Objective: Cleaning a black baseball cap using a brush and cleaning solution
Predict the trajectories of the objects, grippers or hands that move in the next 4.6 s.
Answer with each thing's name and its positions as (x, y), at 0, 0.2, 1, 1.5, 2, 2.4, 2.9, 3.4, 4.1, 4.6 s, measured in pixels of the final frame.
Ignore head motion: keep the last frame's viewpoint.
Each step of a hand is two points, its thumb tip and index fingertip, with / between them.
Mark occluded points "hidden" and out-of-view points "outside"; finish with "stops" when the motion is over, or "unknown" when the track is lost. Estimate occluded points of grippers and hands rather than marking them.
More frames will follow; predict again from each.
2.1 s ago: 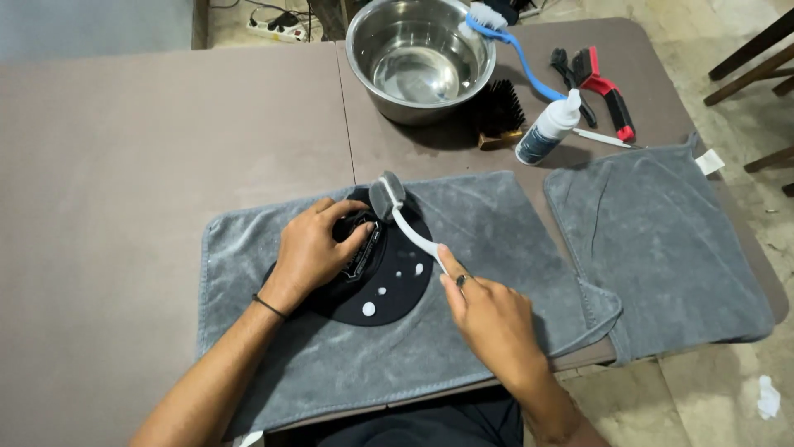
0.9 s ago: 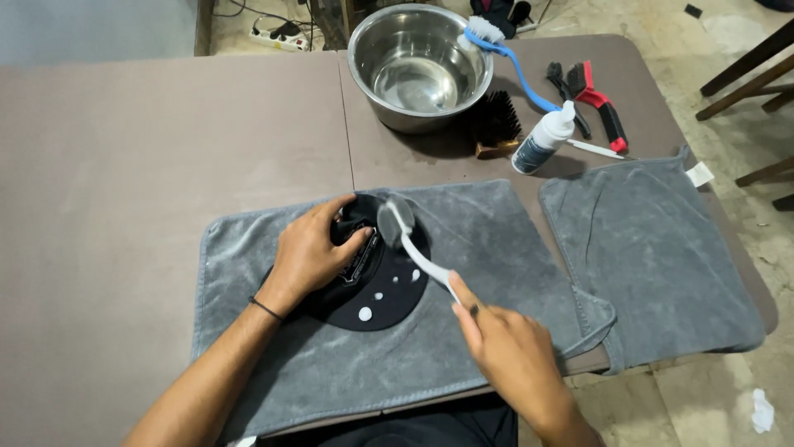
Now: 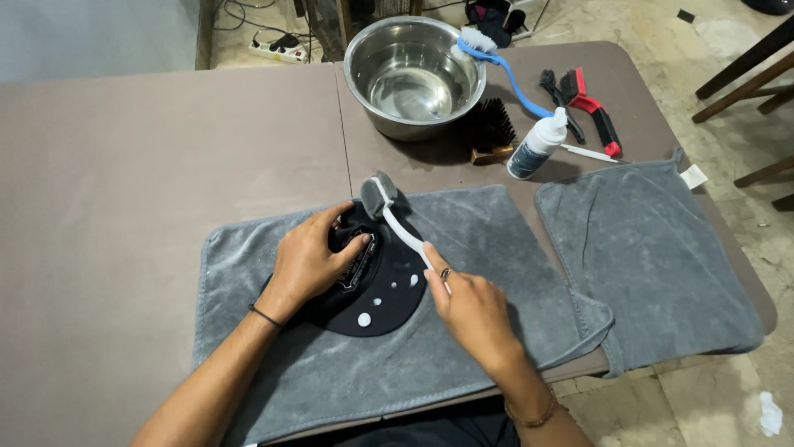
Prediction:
white long-handled brush with gray head: (404, 236) (427, 260) (420, 243) (434, 257) (442, 255) (468, 282) (465, 291) (465, 306) (440, 264) (443, 288)
right hand: (430, 278)/(424, 250) (460, 304)/(450, 270) (449, 282)/(440, 251) (474, 296)/(466, 272) (479, 294)/(474, 263) (513, 319)/(505, 291) (514, 331)/(500, 300) (508, 343)/(496, 323) (475, 301)/(466, 279) (482, 329)/(473, 304)

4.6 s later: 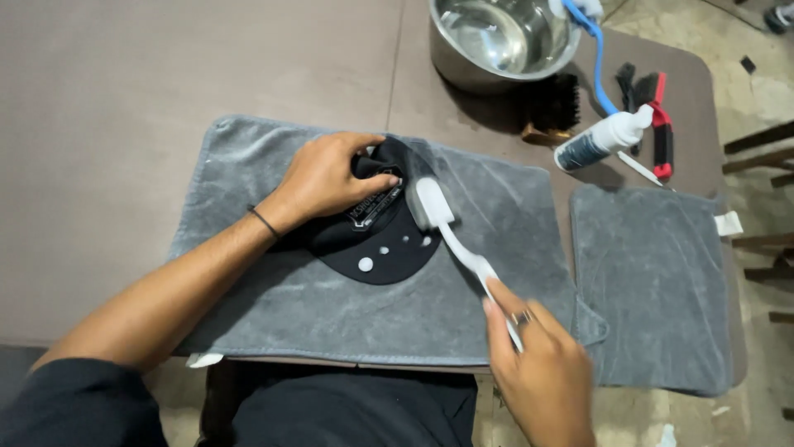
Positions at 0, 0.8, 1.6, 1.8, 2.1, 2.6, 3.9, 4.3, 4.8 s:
white long-handled brush with gray head: (464, 256) (453, 221) (466, 257) (447, 220) (465, 287) (457, 293) (461, 245) (470, 276) (476, 283)
left hand: (395, 180)/(383, 141) (393, 179)/(394, 128) (389, 177)/(393, 163) stops
right hand: (493, 309)/(491, 281) (475, 274)/(474, 243) (495, 321)/(506, 285) (460, 273)/(460, 248) (494, 342)/(492, 331) (482, 351)/(481, 327) (472, 304)/(475, 275) (488, 335)/(490, 305) (497, 343)/(497, 315)

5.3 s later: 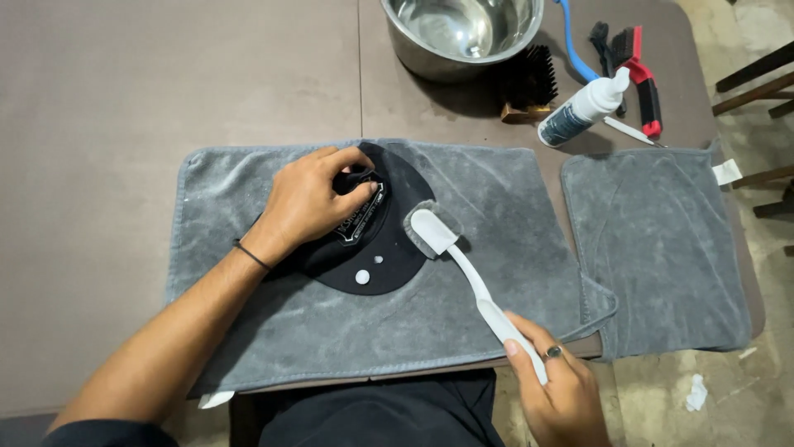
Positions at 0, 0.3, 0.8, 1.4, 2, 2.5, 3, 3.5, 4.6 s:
white long-handled brush with gray head: (478, 287) (472, 267) (455, 239) (440, 234) (432, 207) (423, 199) (418, 201) (416, 209) (446, 266)
right hand: (517, 346)/(505, 317) (498, 338)/(491, 294) (472, 300)/(474, 265) (460, 292)/(459, 255) (459, 257)/(456, 230) (441, 248)/(446, 215) (433, 251)/(440, 220) (430, 263)/(437, 227) (483, 322)/(478, 284)

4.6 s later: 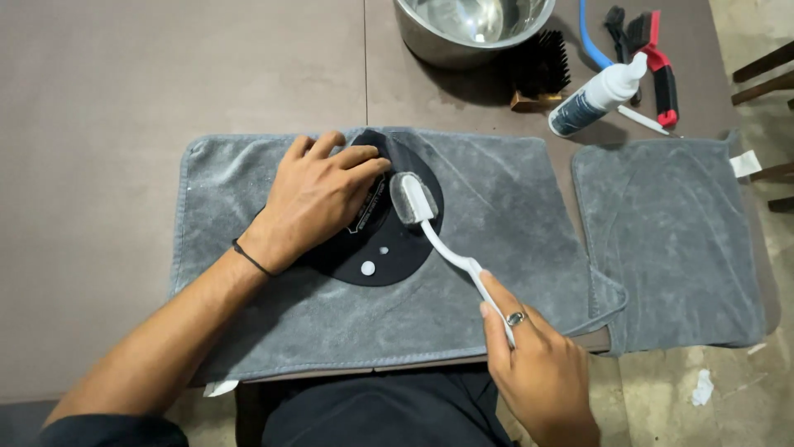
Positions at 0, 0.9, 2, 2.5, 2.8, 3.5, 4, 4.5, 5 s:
white long-handled brush with gray head: (452, 257) (422, 189) (442, 187) (454, 195) (477, 273) (470, 268) (463, 290) (441, 256) (494, 232)
right hand: (489, 314)/(484, 275) (443, 241)/(447, 213) (481, 220)/(473, 197) (480, 246)/(481, 214) (513, 329)/(510, 296) (500, 324)/(501, 297) (493, 347)/(494, 318) (464, 315)/(466, 277) (526, 294)/(530, 273)

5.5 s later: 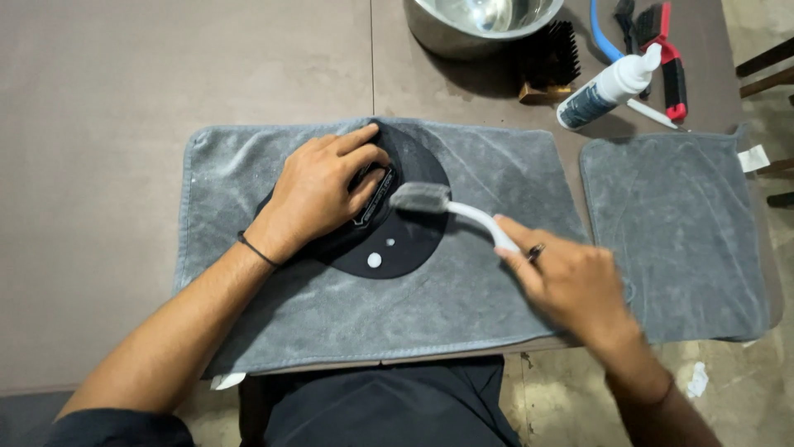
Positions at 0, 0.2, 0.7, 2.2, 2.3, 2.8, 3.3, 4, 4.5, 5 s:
black baseball cap: (370, 201) (370, 200) (370, 200) (369, 200) (369, 200) (369, 199) (369, 200) (384, 184) (398, 196) (382, 190)
white long-handled brush with gray head: (474, 214) (457, 223) (449, 242) (463, 264) (473, 254) (405, 264) (422, 252) (542, 203) (586, 71) outside
left hand: (381, 175)/(384, 164) (382, 174)/(384, 163) (380, 174)/(382, 164) (382, 173)/(384, 163) (381, 174)/(385, 163) (386, 169)/(386, 161) (386, 171)/(388, 161) (337, 216)/(378, 131) (384, 216)/(365, 142) (369, 206)/(364, 141)
right hand: (498, 252)/(501, 233) (487, 250)/(518, 260) (475, 266)/(502, 266) (497, 285)/(483, 263) (506, 273)/(493, 251) (441, 284)/(429, 264) (456, 278)/(443, 253) (558, 239)/(557, 215) (587, 127)/(606, 88) (534, 20)/(533, 1)

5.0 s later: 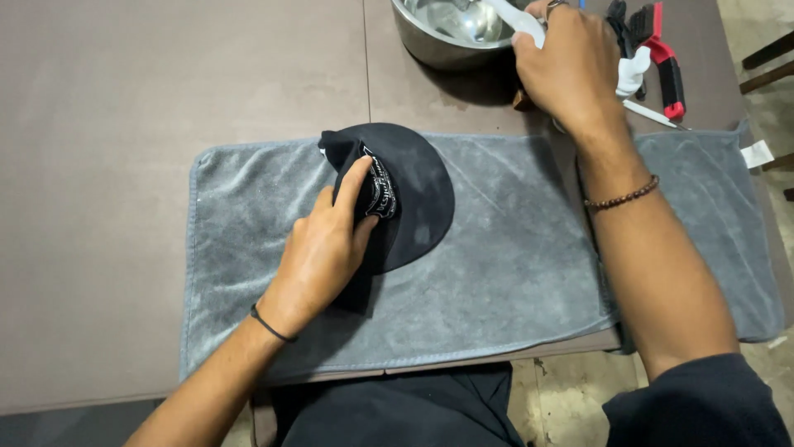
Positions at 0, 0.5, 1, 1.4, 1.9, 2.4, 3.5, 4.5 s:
white long-handled brush with gray head: (511, 15) (514, 8) (555, 11) (534, 120) (508, 185) (461, 225) (482, 202) (473, 230)
left hand: (373, 221)/(366, 158) (364, 226)/(354, 169) (366, 220)/(359, 168) (366, 211)/(358, 160) (369, 212)/(360, 162) stops
right hand: (526, 36)/(525, 17) (525, 38)/(543, 38) (556, 40)/outside (545, 164)/(551, 146) (534, 222)/(533, 205) (490, 236)/(477, 225) (511, 213)/(508, 205) (493, 266)/(502, 264)

